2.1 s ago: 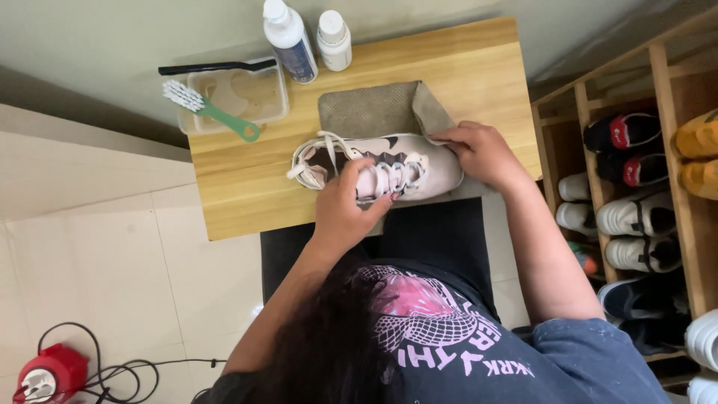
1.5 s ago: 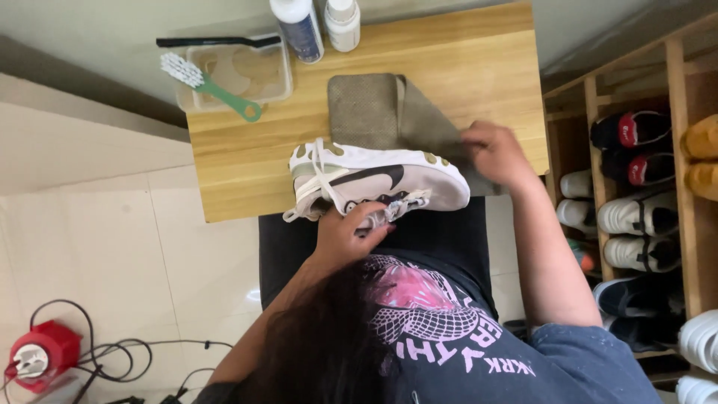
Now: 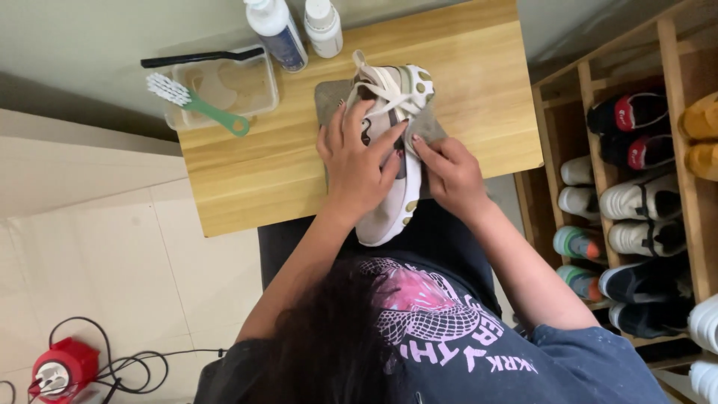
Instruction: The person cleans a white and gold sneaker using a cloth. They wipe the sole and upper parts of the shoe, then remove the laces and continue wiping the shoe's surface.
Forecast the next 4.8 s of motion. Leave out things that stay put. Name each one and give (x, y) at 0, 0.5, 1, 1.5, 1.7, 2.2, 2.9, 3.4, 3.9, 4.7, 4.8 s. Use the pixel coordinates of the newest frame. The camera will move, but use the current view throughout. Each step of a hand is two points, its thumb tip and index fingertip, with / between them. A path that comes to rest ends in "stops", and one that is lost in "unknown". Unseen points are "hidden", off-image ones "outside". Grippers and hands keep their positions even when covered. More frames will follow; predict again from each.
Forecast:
white and gold sneaker: (393, 157) (391, 159) (367, 155) (355, 148) stops
olive-gray cloth: (424, 137) (427, 159) (431, 145) (416, 144) (409, 143) (407, 144) (415, 142) (423, 168) (422, 169) (431, 139) (434, 139)
white shoelace: (387, 95) (397, 93) (378, 90) (251, 120) (281, 178) (296, 200) (272, 185) (307, 154) (310, 153) (284, 149) (267, 145)
left hand: (396, 154)/(404, 127) (391, 138)/(390, 106) (351, 107)/(376, 58) (300, 128)/(285, 100) (331, 194)/(329, 173) (306, 223)/(288, 204) (244, 185)/(199, 157) (433, 149)/(425, 159) (443, 137)/(433, 148) (272, 166)/(280, 162) (256, 180)/(266, 175)
right hand: (428, 154)/(414, 144) (446, 150)/(439, 134) (503, 133)/(505, 118) (481, 136)/(485, 114) (449, 140)/(455, 115) (446, 138)/(450, 115) (471, 127)/(471, 120) (475, 123)/(475, 121) (449, 150)/(447, 129) (509, 116)/(518, 98) (518, 111)/(517, 104)

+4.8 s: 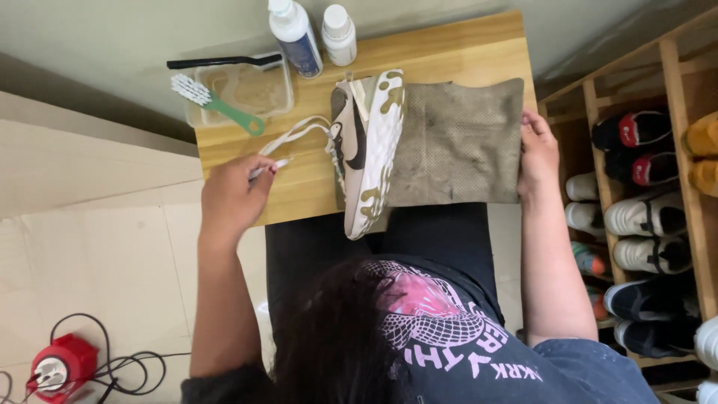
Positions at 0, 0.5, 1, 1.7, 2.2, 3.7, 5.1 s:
white and gold sneaker: (368, 148) (371, 137) (387, 135) stops
olive-gray cloth: (442, 144) (421, 145) (436, 135) (430, 144) (424, 152) (432, 137) (430, 147)
white shoelace: (280, 141) (291, 164) stops
left hand: (269, 173)/(279, 170) (386, 200)/(373, 148) (389, 202)/(396, 158) (385, 202)/(398, 159) (386, 208)/(396, 158) (389, 209)/(388, 156) (386, 208)/(376, 153)
right hand: (525, 118)/(524, 112) (469, 111)/(463, 101) (427, 153)/(412, 143) (475, 111)/(472, 90) (460, 148)/(440, 130) (439, 162)/(417, 156) (456, 157)/(461, 147)

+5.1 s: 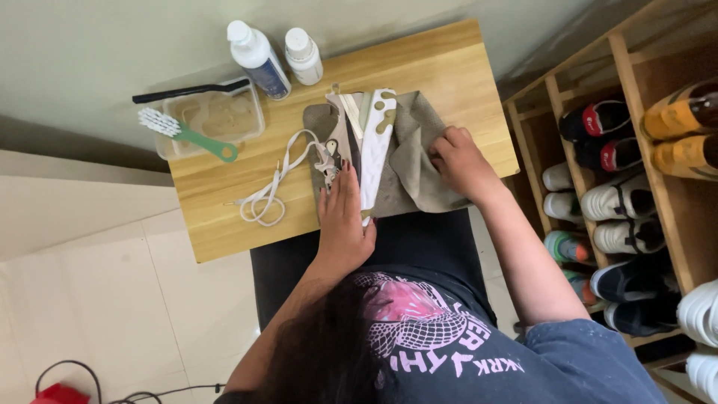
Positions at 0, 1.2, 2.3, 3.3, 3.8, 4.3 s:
left hand: (368, 220)/(352, 167) (376, 215)/(355, 167) (382, 217)/(383, 176) (382, 215)/(385, 175) (378, 215)/(379, 173) (352, 211)/(336, 194)
right hand: (433, 162)/(436, 152) (481, 143)/(498, 124) (435, 108)/(439, 95) (441, 115)/(444, 83) (435, 145)/(430, 118) (462, 129)/(461, 108)

